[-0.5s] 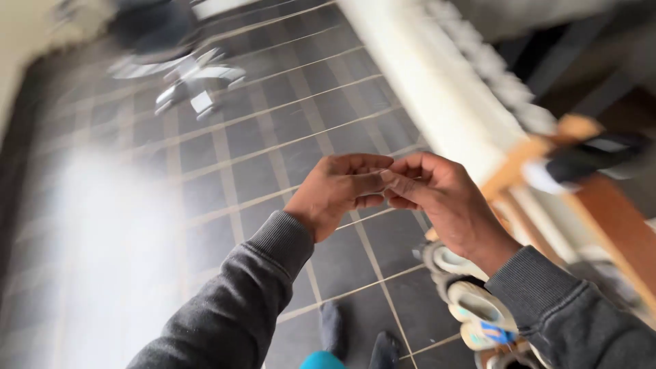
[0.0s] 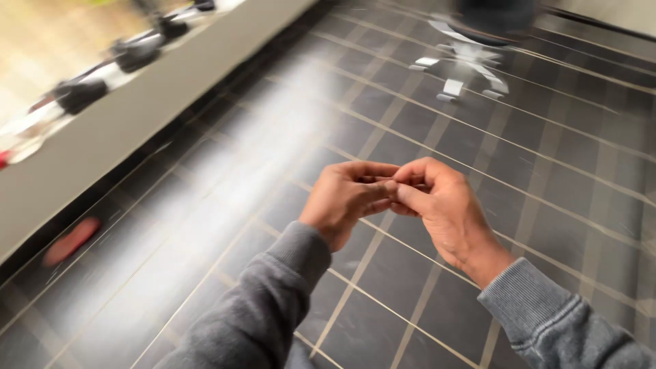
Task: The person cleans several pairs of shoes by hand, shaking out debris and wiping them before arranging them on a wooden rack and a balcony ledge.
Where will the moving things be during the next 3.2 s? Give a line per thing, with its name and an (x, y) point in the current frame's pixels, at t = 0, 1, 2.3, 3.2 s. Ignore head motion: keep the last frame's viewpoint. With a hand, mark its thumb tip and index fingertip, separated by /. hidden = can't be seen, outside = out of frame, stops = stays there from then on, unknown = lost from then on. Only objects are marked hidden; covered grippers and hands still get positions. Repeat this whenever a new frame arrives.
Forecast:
left hand: (395, 181)/(401, 172) outside (6, 12)/(26, 23) (73, 99)/(76, 104)
right hand: (397, 184)/(394, 181) outside (5, 10)/(15, 21) (55, 29)/(69, 35)

